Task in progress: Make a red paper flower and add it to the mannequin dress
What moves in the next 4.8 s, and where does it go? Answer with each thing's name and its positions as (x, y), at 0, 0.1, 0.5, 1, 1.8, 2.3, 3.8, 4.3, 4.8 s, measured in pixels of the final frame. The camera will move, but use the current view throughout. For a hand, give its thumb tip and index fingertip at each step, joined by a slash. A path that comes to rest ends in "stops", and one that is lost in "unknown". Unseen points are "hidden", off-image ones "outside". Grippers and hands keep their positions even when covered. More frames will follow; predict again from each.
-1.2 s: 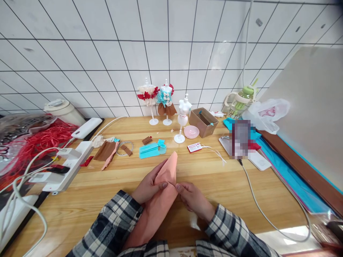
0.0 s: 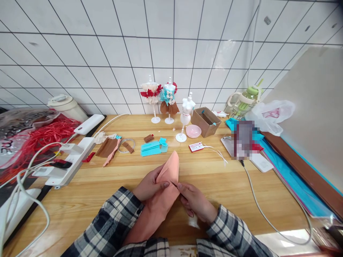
left hand: (170, 183)/(172, 165) (170, 183)/(172, 165) (170, 184)/(173, 169) (171, 185)/(174, 167) (170, 186)/(173, 166) (170, 185)/(173, 166) (170, 180)/(166, 158) stops

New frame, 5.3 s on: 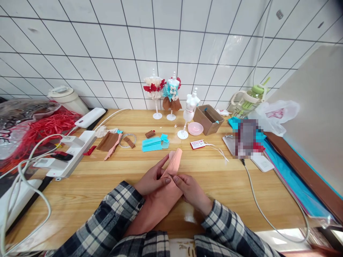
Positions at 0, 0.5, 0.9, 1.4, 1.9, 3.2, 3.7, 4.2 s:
small dark thread snips: (174, 178) (175, 178) (179, 184) (176, 185) (174, 181) hidden hidden hidden
left hand: (171, 178)/(169, 156) (169, 172)/(166, 154) (170, 174)/(166, 155) (170, 176)/(168, 156) (170, 176)/(167, 156) (174, 183)/(175, 175) (173, 179)/(176, 171) (172, 169)/(174, 172)
right hand: (173, 177)/(169, 185) (175, 176)/(173, 187) (178, 175)/(178, 188) (174, 176)/(175, 187) (174, 177)/(171, 187) unknown

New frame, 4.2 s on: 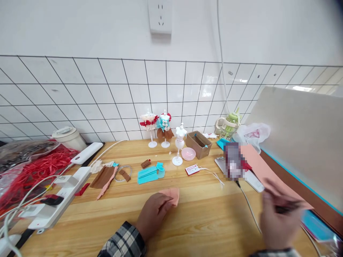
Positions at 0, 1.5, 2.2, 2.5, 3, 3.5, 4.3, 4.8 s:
short folded pink paper piece: (171, 196) (166, 188) (164, 191) (164, 189) (165, 188) (165, 188) (165, 187) (163, 185)
left hand: (170, 202)/(172, 205) (162, 190)/(160, 182) (157, 192)/(156, 186) (166, 191)/(161, 182) (162, 188)/(158, 183) (160, 187)/(157, 181) (160, 187)/(157, 179) (163, 189)/(160, 181)

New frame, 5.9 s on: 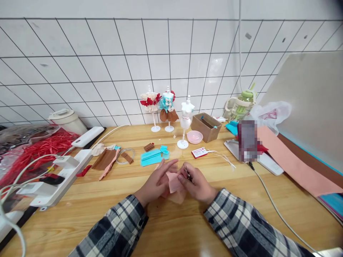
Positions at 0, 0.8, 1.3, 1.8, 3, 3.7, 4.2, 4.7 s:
short folded pink paper piece: (175, 186) (165, 193) (173, 184) (165, 178) (166, 177) stops
small dark thread snips: (188, 173) (191, 160) (201, 155) (186, 183) (180, 179) stops
left hand: (175, 182)/(176, 164) (169, 180)/(171, 176) (167, 189)/(169, 186) (163, 178)/(166, 166) (165, 176)/(166, 159) (167, 178)/(167, 158) (169, 179)/(167, 157) (169, 178)/(165, 154)
right hand: (180, 175)/(187, 178) (183, 170)/(187, 163) (193, 156)/(199, 158) (184, 172)/(189, 192) (182, 175)/(189, 188) stops

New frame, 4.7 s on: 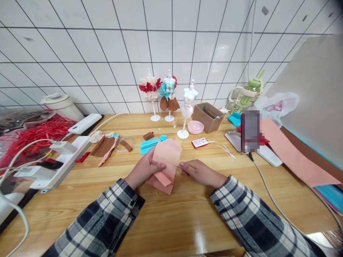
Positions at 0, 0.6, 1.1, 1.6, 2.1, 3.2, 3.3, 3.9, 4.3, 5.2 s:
left hand: (167, 166)/(163, 143) (167, 166)/(164, 143) (168, 167)/(165, 143) (169, 167)/(165, 143) (171, 169)/(163, 141) (172, 169)/(163, 141) (173, 169)/(164, 142) (171, 166)/(163, 141) (172, 168)/(165, 142) (174, 171)/(168, 146)

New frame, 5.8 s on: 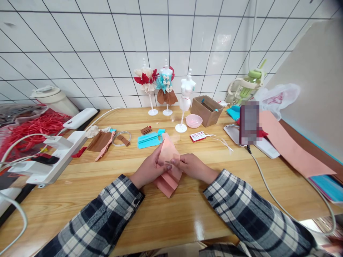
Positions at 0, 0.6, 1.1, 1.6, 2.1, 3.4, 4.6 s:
left hand: (172, 166)/(165, 141) (171, 163)/(161, 137) (171, 164)/(162, 138) (171, 166)/(162, 140) (175, 168)/(166, 142) (171, 159)/(168, 160) (173, 164)/(168, 166)

